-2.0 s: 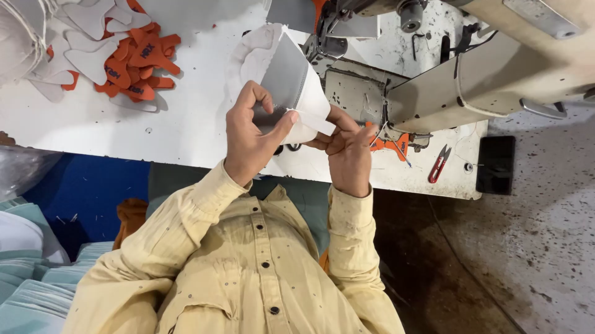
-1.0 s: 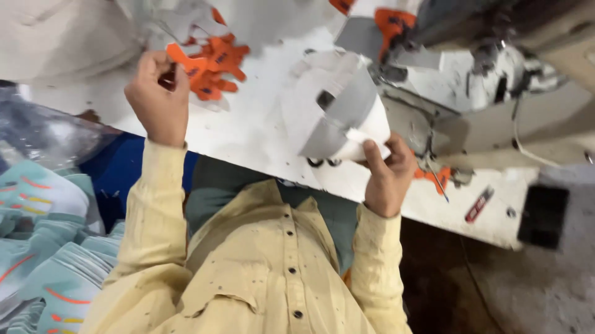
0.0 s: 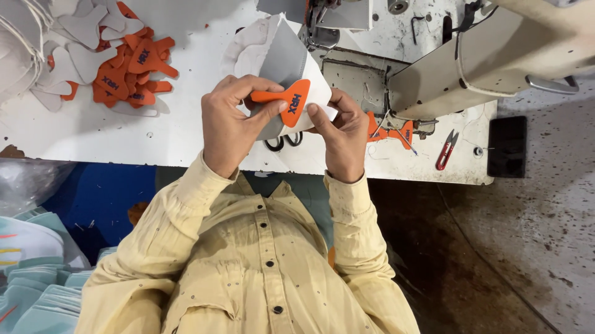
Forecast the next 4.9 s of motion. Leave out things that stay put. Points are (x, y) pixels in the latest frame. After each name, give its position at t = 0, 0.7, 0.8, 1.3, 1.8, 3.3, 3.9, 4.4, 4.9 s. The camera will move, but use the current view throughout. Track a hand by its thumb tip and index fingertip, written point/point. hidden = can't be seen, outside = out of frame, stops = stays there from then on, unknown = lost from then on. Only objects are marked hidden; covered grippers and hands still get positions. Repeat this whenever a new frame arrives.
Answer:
grey and white shoe upper: (284, 74) (283, 72) (282, 72) (278, 77) (265, 80) (256, 106) (259, 106) (258, 105) (252, 100)
orange HRX patch: (288, 100) (287, 102) (287, 102) (289, 109) (276, 114) (254, 132) (255, 132) (251, 136) (247, 134)
black scissors: (284, 140) (284, 140) (284, 140) (284, 140) (284, 140) (284, 140) (284, 140) (341, 122) (385, 67)
left hand: (286, 105)/(279, 92) (283, 106)/(276, 95) (282, 106)/(276, 96) (276, 129)/(251, 110) (272, 116)/(266, 111) (250, 135)/(243, 114) (250, 136)/(239, 117) (247, 139)/(233, 126) (244, 136)/(234, 123)
right hand: (312, 106)/(313, 93) (310, 107)/(312, 94) (310, 107)/(311, 96) (305, 111)/(312, 101) (293, 118)/(302, 109) (320, 117)/(327, 124) (367, 86)/(356, 100) (342, 122)/(350, 105) (374, 77)/(383, 71)

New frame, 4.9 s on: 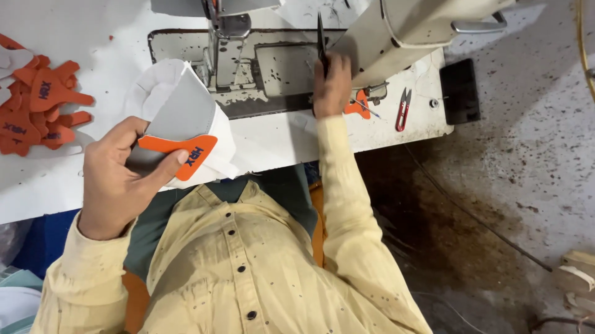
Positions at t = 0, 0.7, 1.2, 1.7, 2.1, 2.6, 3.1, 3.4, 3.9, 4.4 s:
grey and white shoe upper: (182, 116) (236, 159) (256, 149) (230, 58) (223, 40) (229, 34) (230, 33) (228, 18) (219, 20) (208, 15)
orange HRX patch: (186, 151) (227, 171) (240, 157) (219, 66) (218, 48) (219, 38) (219, 35) (214, 19) (205, 11) outside
black scissors: (323, 51) (295, 67) stops
left hand: (183, 154)/(168, 143) (226, 174)/(224, 144) (239, 165)/(226, 125) (217, 72)/(195, 20) (217, 54)/(190, 1) (208, 46)/outside (205, 31)/outside (202, 10)/outside (207, 3)/outside (194, 1)/outside
right hand: (317, 62)/(324, 55) (270, 176)/(249, 131) (299, 178)/(245, 143) (267, 88)/(224, 45) (273, 67)/(224, 18) (281, 66)/(244, 34) (282, 62)/(245, 32) (265, 74)/(237, 25) (231, 76)/(220, 18) (254, 57)/(225, 13)

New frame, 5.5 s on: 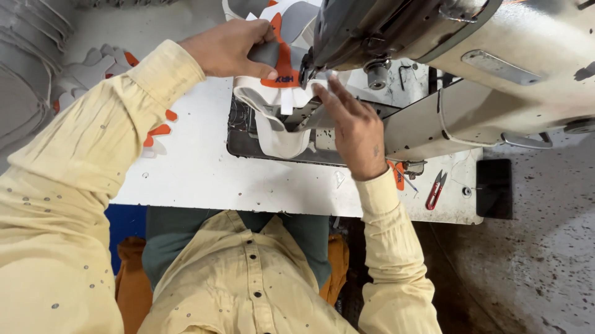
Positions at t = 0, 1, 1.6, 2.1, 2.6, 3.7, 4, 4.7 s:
grey and white shoe upper: (284, 83) (283, 100) (291, 107) (283, 108) (283, 108) (283, 108) (284, 109) (284, 102)
orange HRX patch: (282, 67) (280, 91) (288, 93) (280, 93) (280, 93) (280, 93) (279, 90) (277, 79)
black scissors: (373, 143) (373, 143) (373, 143) (357, 144) (242, 229) (331, 164) (348, 179) (348, 179)
grey and white shoe upper with orange patch: (288, 20) (288, 20) (288, 20) (288, 20) (227, 80) (251, 25) stops
left hand: (274, 80)/(267, 42) (283, 100)/(266, 86) (286, 103)/(270, 93) (218, 115)/(194, 100) (213, 88)/(210, 80) (229, 83)/(239, 79) (283, 92)/(287, 85) (282, 80)/(285, 65)
right hand: (341, 110)/(317, 83) (315, 59)/(316, 43) (352, 173)/(354, 161) (361, 163)/(368, 147) (273, 243)/(268, 223) (327, 179)/(339, 169) (310, 145)/(323, 121) (302, 143)/(297, 117)

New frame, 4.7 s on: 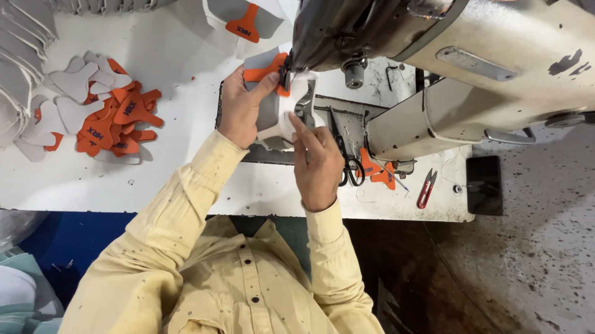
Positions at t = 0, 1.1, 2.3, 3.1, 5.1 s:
grey and white shoe upper: (279, 97) (283, 99) (280, 102) (291, 93) (286, 93)
orange HRX patch: (271, 74) (268, 73) (274, 99) (283, 88) (286, 94)
left hand: (277, 75)/(279, 61) (254, 91)/(259, 88) (273, 136)/(272, 110) (277, 121)/(279, 96) unknown
right hand: (298, 139)/(293, 113) (318, 111)/(311, 94) (315, 101)/(306, 92) (325, 87)/(309, 78) (289, 199)/(276, 192)

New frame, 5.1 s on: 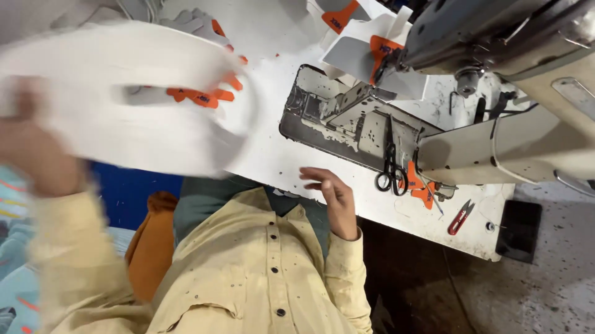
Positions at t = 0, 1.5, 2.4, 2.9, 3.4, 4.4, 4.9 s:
orange HRX patch: hidden hidden hidden (193, 62) (276, 136) (322, 133) (320, 134)
right hand: (322, 177)/(310, 168) (342, 151)/(337, 138) (342, 149)/(332, 140) (336, 142)/(336, 140) (341, 139)/(340, 136) (338, 140)/(338, 134) (332, 143)/(336, 134)

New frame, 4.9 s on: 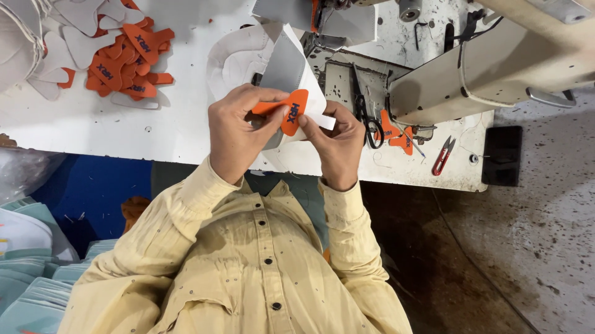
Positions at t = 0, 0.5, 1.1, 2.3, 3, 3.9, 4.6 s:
grey and white shoe upper: (281, 79) (275, 89) (294, 150) (317, 48) (322, 39) (323, 26) (304, 11)
orange HRX patch: (288, 110) (283, 122) (289, 172) (310, 48) (311, 37) (305, 11) outside
left hand: (282, 108)/(282, 95) (285, 128)/(277, 119) (286, 176)/(286, 134) (304, 58)/outside (303, 40)/outside (305, 11)/outside (285, 4)/outside
right hand: (303, 119)/(308, 108) (293, 129)/(306, 112) (317, 173)/(310, 145) (353, 76)/(324, 28) (353, 77)/(336, 38) (321, 77)/(329, 24) (349, 58)/(333, 14)

